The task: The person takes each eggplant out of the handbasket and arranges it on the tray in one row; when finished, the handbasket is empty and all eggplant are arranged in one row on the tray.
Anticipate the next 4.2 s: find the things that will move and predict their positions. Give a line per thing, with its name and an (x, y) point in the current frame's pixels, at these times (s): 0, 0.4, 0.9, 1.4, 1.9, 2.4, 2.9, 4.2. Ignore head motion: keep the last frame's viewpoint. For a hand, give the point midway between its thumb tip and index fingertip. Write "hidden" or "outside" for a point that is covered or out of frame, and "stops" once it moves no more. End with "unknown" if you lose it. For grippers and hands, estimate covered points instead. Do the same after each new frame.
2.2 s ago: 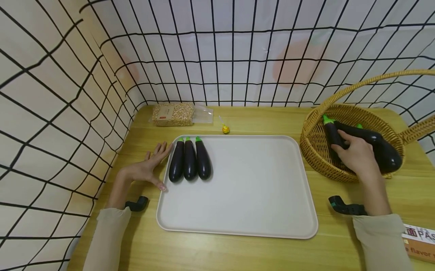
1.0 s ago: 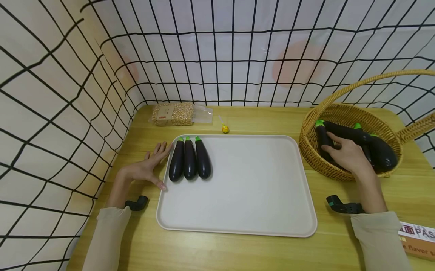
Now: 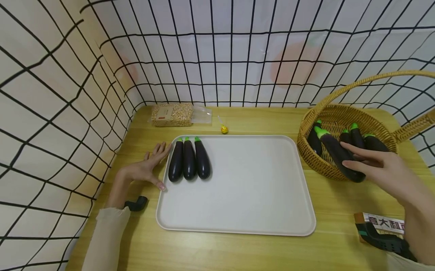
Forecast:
dark purple eggplant: (339, 154) (311, 165) (231, 155) (221, 154) (219, 156) (215, 157) stops
dark purple eggplant: (315, 140) (315, 140) (315, 140) (315, 140) (315, 140) (315, 140) (315, 140) (325, 144)
right hand: (342, 151) (314, 161) (234, 154) (222, 152) (220, 153) (218, 154) (216, 154) (331, 136)

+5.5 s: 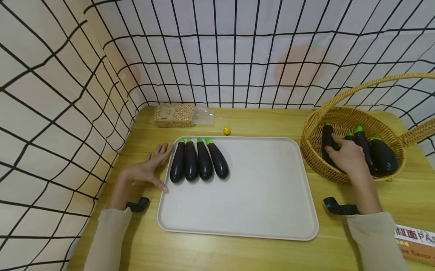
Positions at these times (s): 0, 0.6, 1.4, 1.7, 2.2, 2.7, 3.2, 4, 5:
dark purple eggplant: (330, 146) (332, 141) (276, 164) (238, 160) (231, 158) stops
dark purple eggplant: (383, 155) (383, 155) (383, 155) (383, 155) (383, 155) (383, 155) (383, 155) (382, 152) (372, 150)
right hand: (332, 139) (336, 136) (280, 160) (241, 155) (233, 154) (233, 153) (272, 147) (381, 140) (371, 141)

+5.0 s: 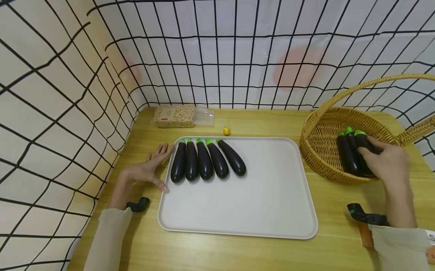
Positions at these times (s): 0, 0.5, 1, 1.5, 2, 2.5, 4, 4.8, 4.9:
dark purple eggplant: (370, 150) (352, 156) (321, 171) (257, 156) (244, 156) stops
right hand: (369, 141) (351, 143) (318, 160) (255, 148) (245, 149) (245, 152) (325, 142) (357, 145) (357, 145)

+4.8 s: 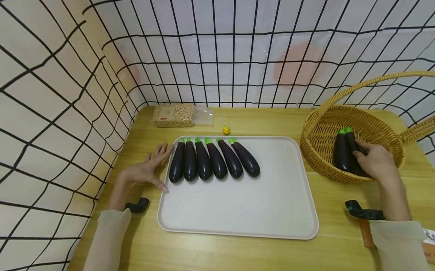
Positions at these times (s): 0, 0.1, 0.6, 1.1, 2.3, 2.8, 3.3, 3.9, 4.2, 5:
dark purple eggplant: (357, 152) (357, 152) (353, 152) (353, 152) (315, 171) (265, 157) (261, 157) stops
right hand: (359, 144) (359, 144) (356, 141) (352, 142) (313, 164) (262, 151) (261, 152) (260, 152) (264, 151) (326, 144)

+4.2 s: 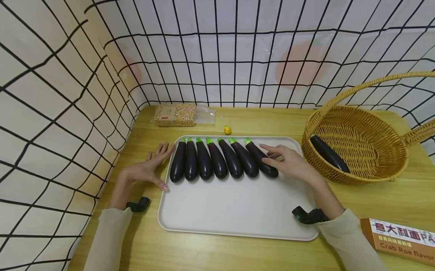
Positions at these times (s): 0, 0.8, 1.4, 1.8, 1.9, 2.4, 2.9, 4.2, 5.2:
dark purple eggplant: (330, 154) (330, 154) (329, 154) (335, 155) (335, 155) (343, 152) (354, 165) (277, 156) hidden
right hand: (265, 151) (328, 145) (325, 147) (332, 148) (332, 148) (338, 145) (346, 153) (274, 148) unknown

